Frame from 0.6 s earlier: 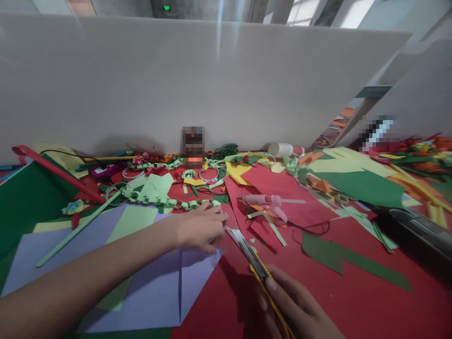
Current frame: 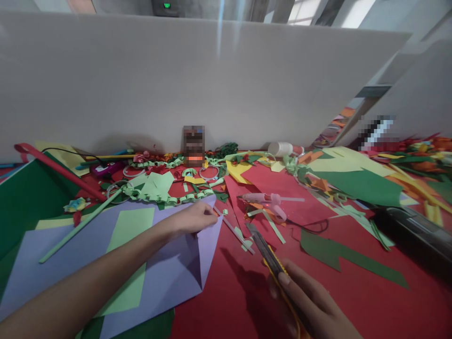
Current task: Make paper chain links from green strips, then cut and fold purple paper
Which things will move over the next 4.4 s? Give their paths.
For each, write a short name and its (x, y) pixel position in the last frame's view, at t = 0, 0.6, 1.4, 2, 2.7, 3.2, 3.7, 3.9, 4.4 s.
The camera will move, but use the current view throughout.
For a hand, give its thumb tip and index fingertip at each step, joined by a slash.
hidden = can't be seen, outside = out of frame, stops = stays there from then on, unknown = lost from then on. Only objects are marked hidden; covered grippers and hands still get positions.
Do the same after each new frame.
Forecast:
yellow utility knife: (275, 269) (233, 250) (232, 231) (239, 221) (271, 272) (238, 286) (227, 276) (223, 272) (223, 271)
large purple paper sheet: (166, 273) (181, 281) (201, 287) (192, 288) (189, 280) stops
wide light green paper strip: (127, 259) (127, 259) (89, 262) (102, 251) stops
left hand: (217, 221)/(212, 223) (197, 239)/(198, 228) (141, 263)/(160, 244) (195, 282)/(207, 239) (212, 256)/(228, 243) (207, 244)/(220, 233) (203, 254)/(217, 244) (201, 257)/(217, 244) (202, 262)/(217, 244)
right hand: (280, 275)/(271, 283) (215, 247)/(229, 266) (225, 252)/(235, 252) (242, 226)/(238, 227) (277, 274)/(269, 262) (243, 280)/(220, 278) unknown

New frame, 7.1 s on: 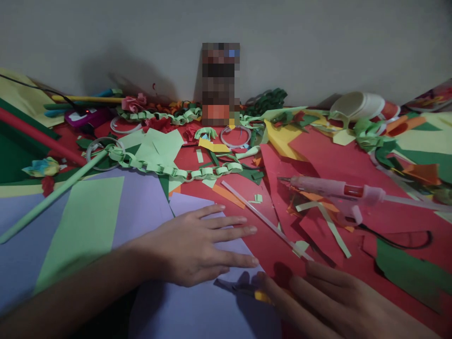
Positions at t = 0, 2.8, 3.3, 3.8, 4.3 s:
yellow utility knife: (267, 298) hidden hidden (399, 271) (299, 248)
left hand: (227, 269)/(256, 265) (222, 266)/(256, 266) (220, 261)/(255, 266) (236, 276)/(253, 234) (199, 223)/(218, 204)

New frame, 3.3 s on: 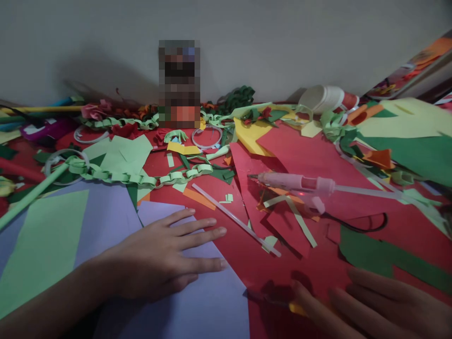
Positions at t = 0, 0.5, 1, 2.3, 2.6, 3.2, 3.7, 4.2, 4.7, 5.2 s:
yellow utility knife: hidden (318, 243) (242, 216) (250, 223) stops
small purple paper square: hidden hidden (194, 255) (167, 241) (155, 248) (162, 247) (158, 269) (168, 265) (170, 241) (162, 283)
left hand: (190, 264)/(223, 265) (201, 279)/(219, 234) (164, 229)/(184, 207) (160, 249)/(169, 256) (158, 253)/(148, 265) (123, 238)/(149, 209) (145, 284)/(167, 229) (167, 270)/(172, 239) (145, 244)/(162, 214) outside/(168, 289)

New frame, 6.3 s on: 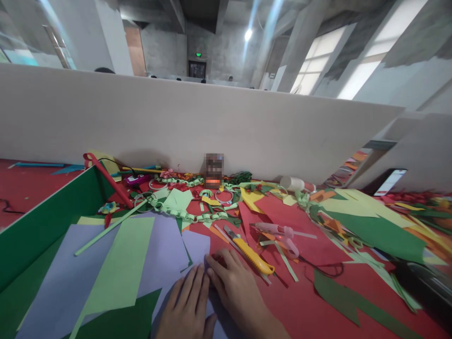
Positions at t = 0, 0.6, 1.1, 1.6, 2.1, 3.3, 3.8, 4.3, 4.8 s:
small purple paper square: (205, 277) (206, 275) (207, 275) (209, 271) (210, 274) (207, 273) (204, 278) (199, 297) (199, 298)
left hand: (212, 305)/(210, 276) (209, 296)/(209, 273) (205, 295)/(210, 271) (210, 298)/(213, 266) (203, 297)/(217, 273) (214, 296)/(216, 274) (212, 302)/(215, 274) (189, 323)/(195, 290) (191, 321)/(198, 291)
right hand: (212, 267)/(204, 259) (212, 271)/(204, 255) (214, 296)/(207, 269) (215, 307)/(210, 279) (222, 315)/(220, 284) (218, 296)/(210, 262) (205, 307)/(202, 262) (201, 324)/(203, 265) (200, 321)/(202, 266)

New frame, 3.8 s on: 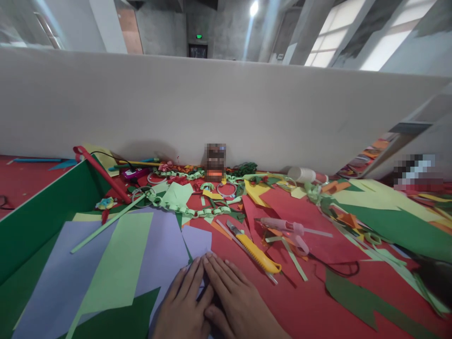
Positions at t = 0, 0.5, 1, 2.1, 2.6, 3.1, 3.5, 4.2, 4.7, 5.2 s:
small purple paper square: (205, 277) (199, 298) (199, 299) (213, 272) (211, 276) (205, 258) (206, 261) (217, 269) stops
left hand: (213, 301)/(216, 273) (189, 322)/(195, 290) (191, 322)/(198, 291) (196, 291)/(211, 272) (216, 278)/(218, 276) unknown
right hand: (206, 308)/(202, 262) (200, 326)/(203, 265) (200, 323)/(202, 266) (263, 295)/(251, 269) (241, 246)/(231, 240) (208, 293)/(211, 269) (224, 274)/(221, 277) (236, 251)/(240, 262) (229, 259)/(225, 260) (230, 261)/(225, 265)

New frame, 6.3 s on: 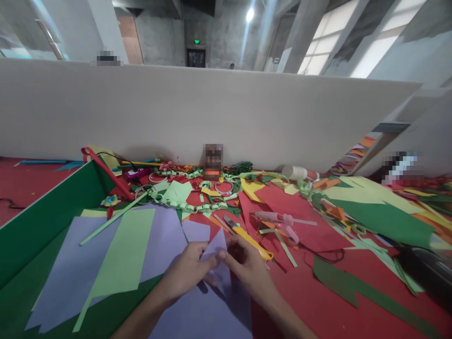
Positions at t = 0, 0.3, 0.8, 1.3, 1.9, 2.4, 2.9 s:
left hand: (225, 256)/(222, 253) (225, 250)/(219, 255) (220, 241)/(211, 258) (218, 238)/(210, 258) (218, 238)/(210, 259) (218, 241)/(219, 247) (217, 244)/(218, 246)
right hand: (220, 250)/(221, 246) (225, 246)/(223, 250) (232, 241)/(226, 245) (231, 241)/(226, 245) (231, 242)/(226, 244) (236, 239)/(233, 247) (243, 239)/(237, 243)

